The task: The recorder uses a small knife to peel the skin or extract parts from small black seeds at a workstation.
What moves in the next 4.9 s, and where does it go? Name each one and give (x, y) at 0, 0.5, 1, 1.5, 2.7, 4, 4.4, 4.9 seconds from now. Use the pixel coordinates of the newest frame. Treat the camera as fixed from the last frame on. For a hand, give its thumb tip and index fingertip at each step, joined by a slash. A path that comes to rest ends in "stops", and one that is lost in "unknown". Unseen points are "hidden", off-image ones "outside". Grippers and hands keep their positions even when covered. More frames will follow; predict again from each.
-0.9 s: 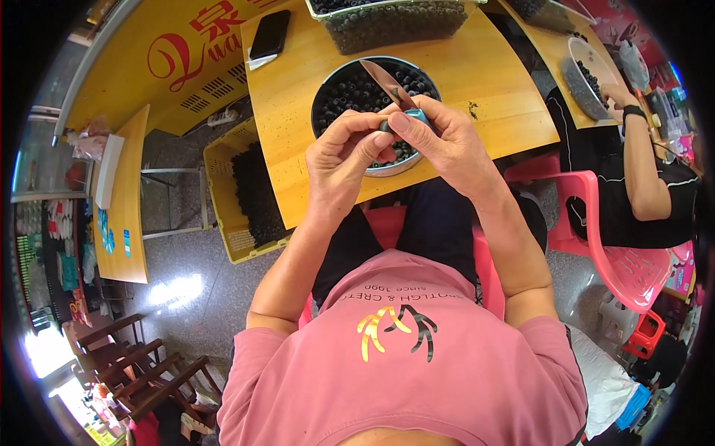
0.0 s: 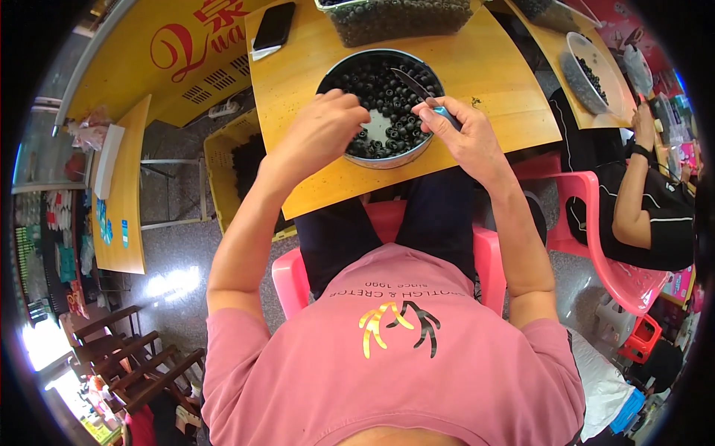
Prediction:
small knife with blue handle: (429, 98) (424, 101) (433, 96) (439, 92) (438, 93) (403, 109) (401, 109) (398, 113)
small black seed: hidden hidden (404, 103) (405, 109) (403, 110) (389, 109) stops
left hand: (355, 123)/(361, 117) (366, 122)/(372, 114) (398, 107)/(401, 88) (401, 118)/(401, 101) (403, 120)/(407, 107) (387, 117)/(390, 109) stops
right hand: (426, 111)/(419, 113) (424, 115)/(416, 113) (425, 104)/(414, 105) (419, 105)/(412, 104) (417, 103)/(413, 103) (417, 115)/(417, 103) (413, 118)/(413, 106) (411, 119)/(408, 104)

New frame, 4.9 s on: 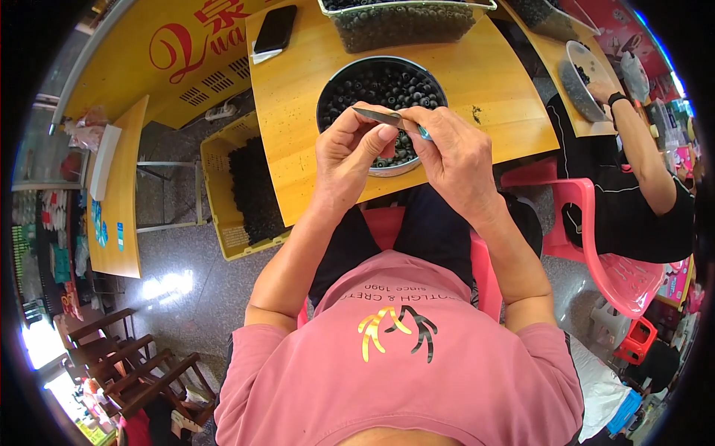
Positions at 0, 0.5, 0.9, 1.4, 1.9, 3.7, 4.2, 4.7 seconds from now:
small knife with blue handle: (401, 122) (405, 112) (404, 110) (469, 112) (490, 117) (449, 94) (456, 94) (460, 93)
small black seed: (391, 123) (388, 132) (382, 132) (208, 157) hidden hidden hidden hidden
left hand: (389, 128)/(392, 119) (385, 141)/(387, 130) (380, 141)/(384, 129) (214, 162)/(208, 155) (233, 156)/(219, 141) (327, 158)/(317, 122) unknown
right hand: (414, 128)/(412, 113) (398, 124)/(397, 125) (397, 124)/(382, 126) (454, 120)/(444, 116) (479, 120)/(469, 114) (447, 106)/(445, 81) stops

